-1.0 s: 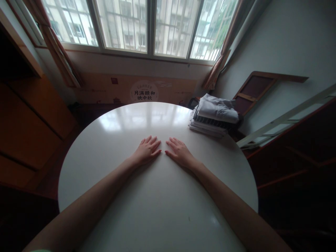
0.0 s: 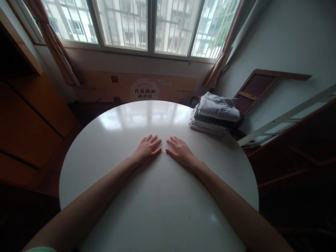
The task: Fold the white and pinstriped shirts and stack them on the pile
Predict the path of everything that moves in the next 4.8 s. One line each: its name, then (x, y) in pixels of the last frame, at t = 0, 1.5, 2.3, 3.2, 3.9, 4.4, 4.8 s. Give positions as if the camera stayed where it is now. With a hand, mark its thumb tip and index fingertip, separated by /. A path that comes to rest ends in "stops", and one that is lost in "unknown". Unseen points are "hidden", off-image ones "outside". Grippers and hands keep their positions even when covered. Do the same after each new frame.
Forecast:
white button-up shirt: (218, 108) (218, 108) (216, 106) (214, 113) hidden hidden (200, 134)
black pinstriped shirt: (212, 120) (212, 120) (212, 120) hidden hidden hidden (184, 111)
pile of folded pale clothes: (206, 127) (206, 127) (206, 127) (206, 127) hidden hidden (174, 126)
right hand: (166, 150)/(166, 141) (195, 138)/(195, 135) (203, 111)/(210, 110) (197, 123)/(199, 127) unknown

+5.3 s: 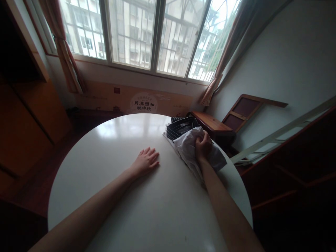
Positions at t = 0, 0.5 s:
right hand: (201, 138)/(203, 131) (194, 146)/(194, 143)

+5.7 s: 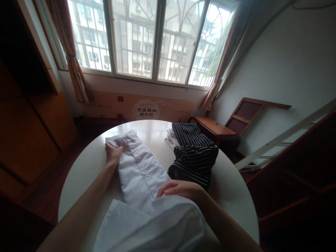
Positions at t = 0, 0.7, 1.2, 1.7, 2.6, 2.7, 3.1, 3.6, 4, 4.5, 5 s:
white button-up shirt: (144, 185) (149, 197) (148, 193) (145, 188) stops
left hand: (120, 148)/(113, 143) (139, 153)/(139, 147) (131, 151)/(130, 144) (134, 143)/(132, 139) (132, 139)/(131, 138) (133, 140)/(133, 139) (139, 143)/(141, 141) (143, 145)/(147, 139) (145, 146)/(149, 143) (143, 146)/(146, 141) (143, 145)/(144, 143)
right hand: (162, 192)/(157, 202) (150, 183)/(147, 179) (135, 154)/(133, 152) (139, 149)/(136, 148) (138, 150)/(136, 151) (138, 150)/(136, 151) (142, 146)/(140, 143) (143, 141)/(143, 141) (146, 144)/(145, 144) stops

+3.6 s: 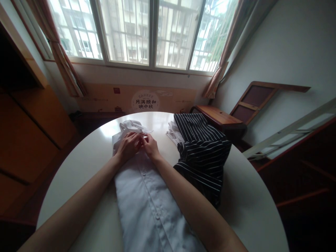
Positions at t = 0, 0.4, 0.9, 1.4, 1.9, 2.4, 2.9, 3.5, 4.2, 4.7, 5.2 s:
left hand: (141, 142)/(144, 135) (142, 144)/(147, 140) (141, 143)/(144, 138) (141, 142)/(142, 139) (140, 141)/(142, 140) stops

